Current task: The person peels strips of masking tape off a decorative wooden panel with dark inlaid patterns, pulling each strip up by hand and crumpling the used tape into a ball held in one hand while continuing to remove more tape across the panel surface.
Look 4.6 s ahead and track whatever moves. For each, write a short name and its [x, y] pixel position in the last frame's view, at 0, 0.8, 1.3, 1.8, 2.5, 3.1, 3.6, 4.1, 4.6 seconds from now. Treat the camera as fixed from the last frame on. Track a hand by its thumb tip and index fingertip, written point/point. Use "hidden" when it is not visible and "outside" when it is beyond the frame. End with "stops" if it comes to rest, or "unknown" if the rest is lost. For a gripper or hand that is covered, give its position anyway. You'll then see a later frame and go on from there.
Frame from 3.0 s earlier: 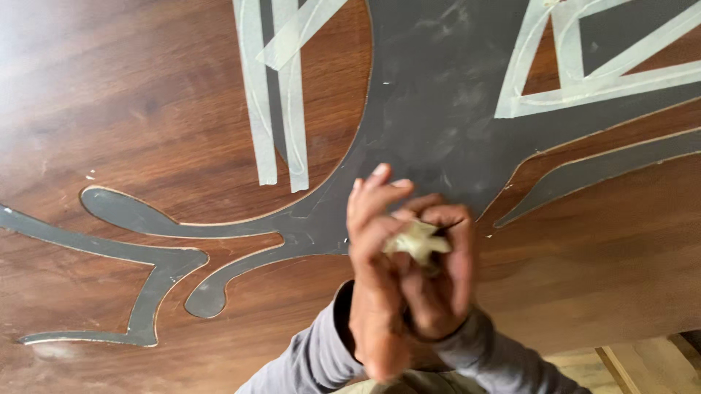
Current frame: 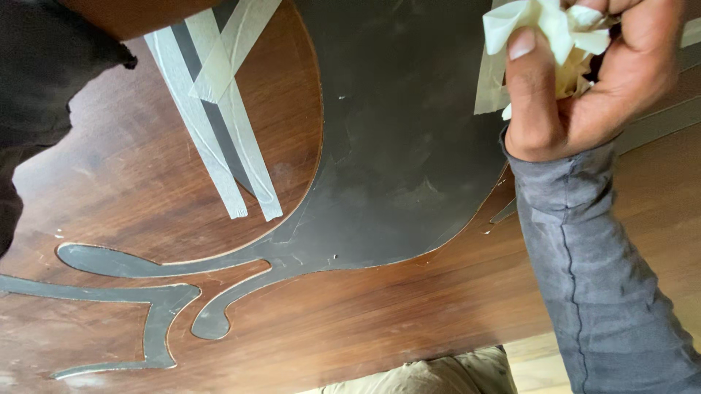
crumpled ball of masking tape: [551, 46] [546, 49] [561, 48] [568, 52] [555, 36] [544, 26] [537, 34] [537, 34] [535, 26]
short masking tape strip: [232, 49] [232, 49] [232, 49] [222, 72] [168, 152] hidden hidden hidden hidden
right hand: [526, 44]/[578, 29] [517, 55]/[584, 1] [528, 62]/[566, 25] [542, 55]/[554, 35] [529, 50]/[543, 30] [528, 44]/[555, 22] [520, 47]/[556, 26] [516, 45]/[558, 26] [514, 40]/[552, 26]

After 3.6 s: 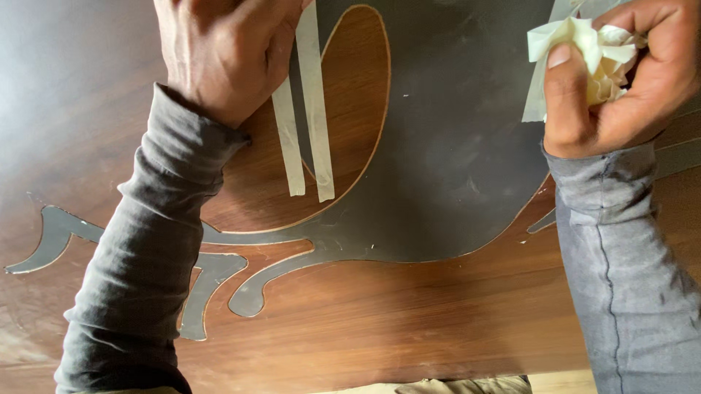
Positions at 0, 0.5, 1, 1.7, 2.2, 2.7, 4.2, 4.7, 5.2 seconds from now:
long masking tape strip: [315, 120] [314, 119] [315, 121] [319, 138] [318, 148] [311, 124] [314, 122] [315, 141] [326, 158]
left hand: [266, 21]/[294, 8] [278, 7]/[288, 1] [274, 25]/[273, 22] [305, 155]/[297, 159] [304, 191]/[300, 200] [332, 90]/[295, 54] [313, 97]/[311, 105] [327, 129]/[318, 110] [312, 67]/[308, 72]
right hand: [569, 70]/[604, 53] [565, 67]/[607, 53] [564, 63]/[601, 53] [568, 68]/[602, 40] [566, 69]/[599, 30] [568, 72]/[611, 22] [577, 68]/[600, 41] [575, 71]/[597, 41] [571, 73]/[602, 37]

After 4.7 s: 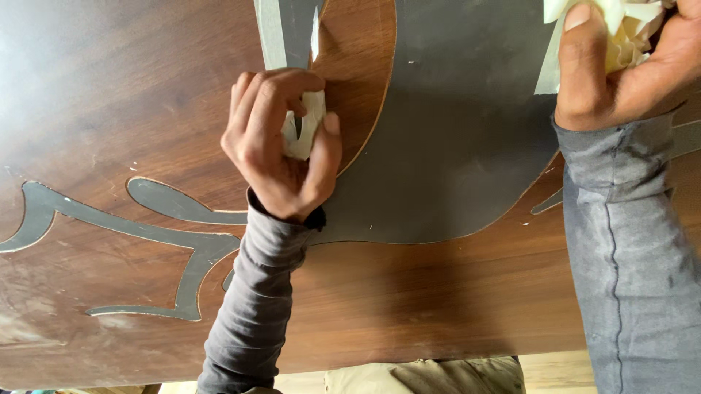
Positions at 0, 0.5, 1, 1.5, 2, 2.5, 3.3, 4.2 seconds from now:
crumpled ball of masking tape: [613, 28] [612, 27] [614, 27] outside [674, 151] [680, 140] [689, 142] [299, 152]
long masking tape strip: [312, 112] [323, 130] [320, 127] [321, 134] [319, 132] [320, 144] [320, 190] hidden
left hand: [324, 99]/[315, 77] [309, 28]/[304, 33] [278, 14]/[268, 3] [323, 109]/[315, 86] [300, 86]/[298, 65] [305, 121]/[304, 110] [314, 234]/[316, 242] [264, 202]/[221, 100]
right hand: [590, 42]/[616, 8] [587, 43]/[624, 2] [588, 42]/outside outside [664, 143]/[693, 145] [669, 132]/[694, 139] [680, 137]/outside [312, 168]/[332, 147]

